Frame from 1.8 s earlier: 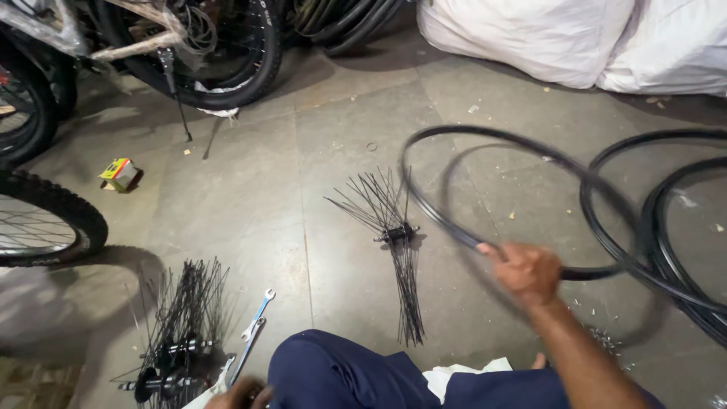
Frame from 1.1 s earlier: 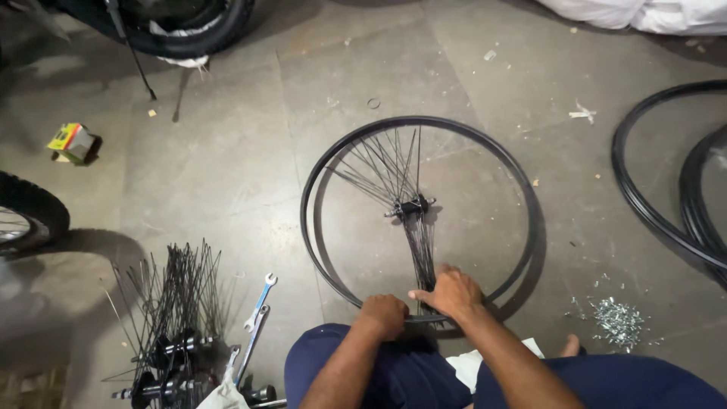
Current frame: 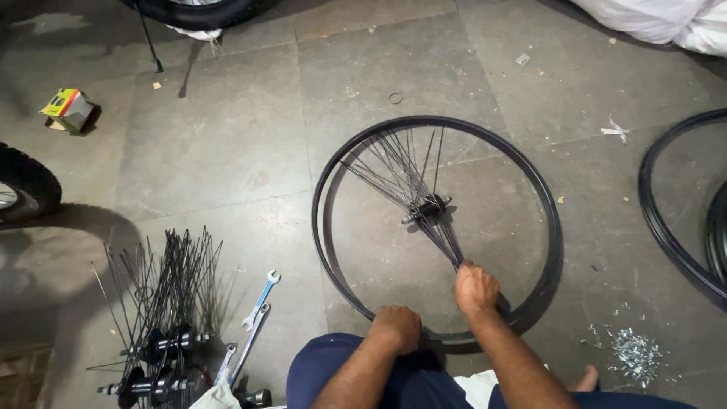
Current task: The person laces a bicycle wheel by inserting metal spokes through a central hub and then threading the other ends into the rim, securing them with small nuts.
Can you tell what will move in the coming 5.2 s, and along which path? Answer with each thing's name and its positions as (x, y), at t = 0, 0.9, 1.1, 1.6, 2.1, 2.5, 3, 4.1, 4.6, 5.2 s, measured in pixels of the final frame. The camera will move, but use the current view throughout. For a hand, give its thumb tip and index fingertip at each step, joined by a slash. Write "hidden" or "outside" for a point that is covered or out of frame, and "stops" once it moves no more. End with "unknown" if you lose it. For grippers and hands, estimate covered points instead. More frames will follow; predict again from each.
left hand: (412, 340)/(409, 332) (417, 350)/(410, 333) (417, 351)/(409, 332) (408, 339)/(407, 336) (420, 337)/(414, 336) (423, 300)/(421, 296) (434, 262)/(430, 246) (425, 270)/(425, 260) (419, 266)/(418, 260) (417, 263)/(407, 237)
right hand: (466, 271)/(468, 273) (456, 273)/(461, 263) (454, 273)/(462, 261) (454, 264)/(464, 260) (437, 266)/(439, 271) (430, 270)/(430, 277) (437, 278)/(434, 280) (420, 236)/(418, 234) (426, 238)/(430, 234) (406, 245)/(404, 248)

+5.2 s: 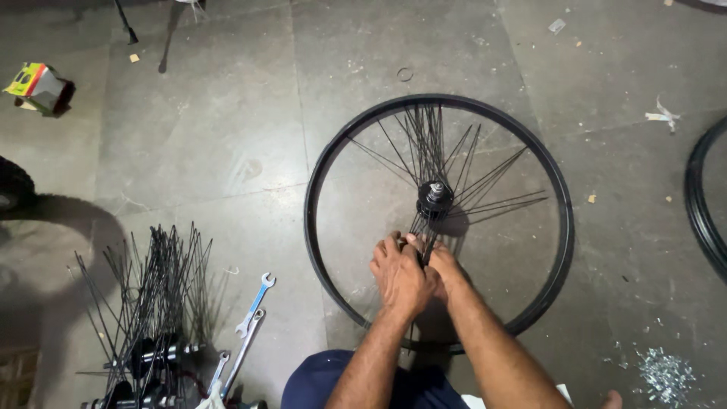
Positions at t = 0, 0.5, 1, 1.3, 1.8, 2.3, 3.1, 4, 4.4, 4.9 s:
left hand: (427, 271)/(416, 240) (437, 276)/(429, 261) (453, 262)/(434, 258) (446, 258)/(433, 254) (445, 259)/(429, 248) (441, 257)/(419, 244) (431, 256)/(419, 254) (416, 255)/(406, 252) (405, 257)/(386, 238) (449, 268)/(428, 255)
right hand: (413, 242)/(411, 245) (450, 218)/(450, 216) (442, 223)/(453, 217) (449, 223)/(451, 220) (458, 229)/(469, 214) (441, 228)/(443, 231) (433, 235)/(435, 235) (434, 292)/(430, 283) (419, 248)/(418, 233) (461, 292)/(453, 293)

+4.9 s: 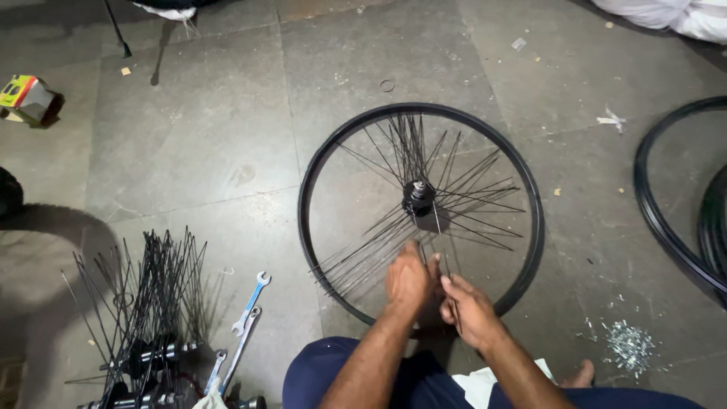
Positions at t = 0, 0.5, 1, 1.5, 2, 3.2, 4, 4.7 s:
black bicycle rim: (421, 219) (421, 219) (433, 208) (461, 197) (457, 172) (506, 236) (514, 241) (520, 238)
wheel hub with spokes: (418, 198) (388, 192) (413, 192) (420, 210) (413, 198) stops
left hand: (434, 258)/(415, 246) (422, 259)/(415, 263) (440, 265)/(430, 258) (449, 276)/(436, 266) (448, 266)/(431, 250) stops
right hand: (445, 280)/(438, 282) (484, 302)/(483, 288) (522, 252)/(536, 250) (560, 245)/(563, 249) (588, 249)/(585, 253) (680, 270)/(660, 293) outside outside

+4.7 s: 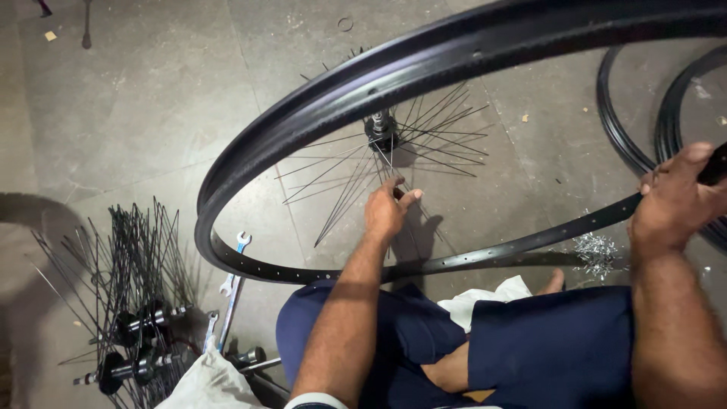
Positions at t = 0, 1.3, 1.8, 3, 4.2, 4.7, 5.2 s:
black bicycle rim: (477, 142) (487, 133) (511, 181) (536, 232) (524, 174) (389, 119) (406, 117)
left hand: (420, 193)/(400, 180) (419, 196)/(400, 182) (419, 195)/(399, 189) (425, 190)/(406, 178) (417, 193)/(396, 180) (417, 205)/(397, 193) (426, 209)/(404, 207)
right hand: (696, 152)/(692, 158) (683, 153)/(674, 155) (704, 144)/(693, 148) (685, 127)/(673, 135) (665, 96)/(655, 109) (569, 108)/(568, 121) (538, 94)/(537, 113)

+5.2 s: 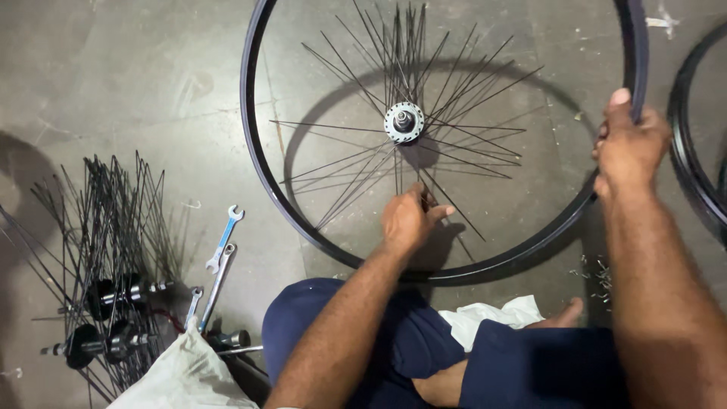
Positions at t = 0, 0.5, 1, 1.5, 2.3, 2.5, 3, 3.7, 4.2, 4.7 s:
black bicycle rim: (443, 97) (457, 87) (455, 87) (453, 86) (419, 105) (404, 110) (375, 115) (398, 114) (396, 113) (380, 121)
wheel hub with spokes: (404, 123) (399, 125) (400, 126) (406, 123) (403, 130) (395, 119) (392, 113) (406, 111) (410, 106) (401, 111)
handful of small silver spoke nuts: hidden hidden hidden hidden hidden hidden hidden hidden (656, 265) (561, 251)
left hand: (451, 212)/(425, 204) (450, 211)/(425, 204) (454, 210)/(427, 202) (451, 210)/(427, 197) (459, 221)/(428, 190) (450, 273)/(446, 201) (417, 233)/(440, 201) (433, 234)/(457, 195) (436, 229)/(462, 191) (438, 235)/(458, 195)
right hand: (619, 93)/(609, 116) (625, 94)/(615, 118) (620, 94)/(613, 113) (617, 99)/(607, 126) (570, 74)/(569, 91) (553, 71)/(549, 91) (591, 284)/(594, 233) (609, 268)/(600, 245) (676, 259)/(655, 252) (555, 244)/(542, 235)

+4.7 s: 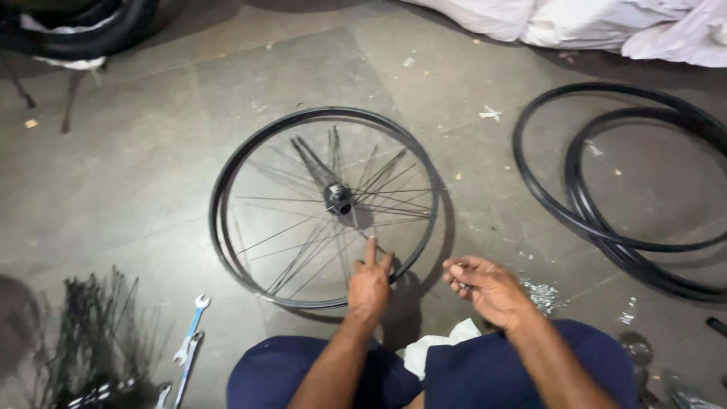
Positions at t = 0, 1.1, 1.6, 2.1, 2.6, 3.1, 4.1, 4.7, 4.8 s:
black bicycle rim: (324, 208) (327, 203) (328, 202) (327, 201) (328, 199) (325, 199) (324, 199) (334, 193) (335, 193)
handful of small silver spoke nuts: (463, 276) (441, 303) (436, 296) (434, 298) (433, 297) (430, 297) (431, 292) (433, 307) (432, 307)
left hand: (382, 289)/(389, 254) (383, 277)/(395, 253) (383, 278)/(395, 253) (380, 278)/(392, 253) (384, 274)/(395, 251) (381, 273)/(393, 251) (379, 274)/(392, 247) (381, 281)/(394, 251) (387, 276)/(397, 259)
right hand: (457, 271)/(449, 268) (432, 286)/(436, 285) (432, 284)/(432, 278) (432, 276)/(426, 286) (431, 271)/(426, 287) (428, 270)/(424, 284) (432, 268)/(426, 283) (431, 294)/(425, 290) (428, 293)/(421, 289)

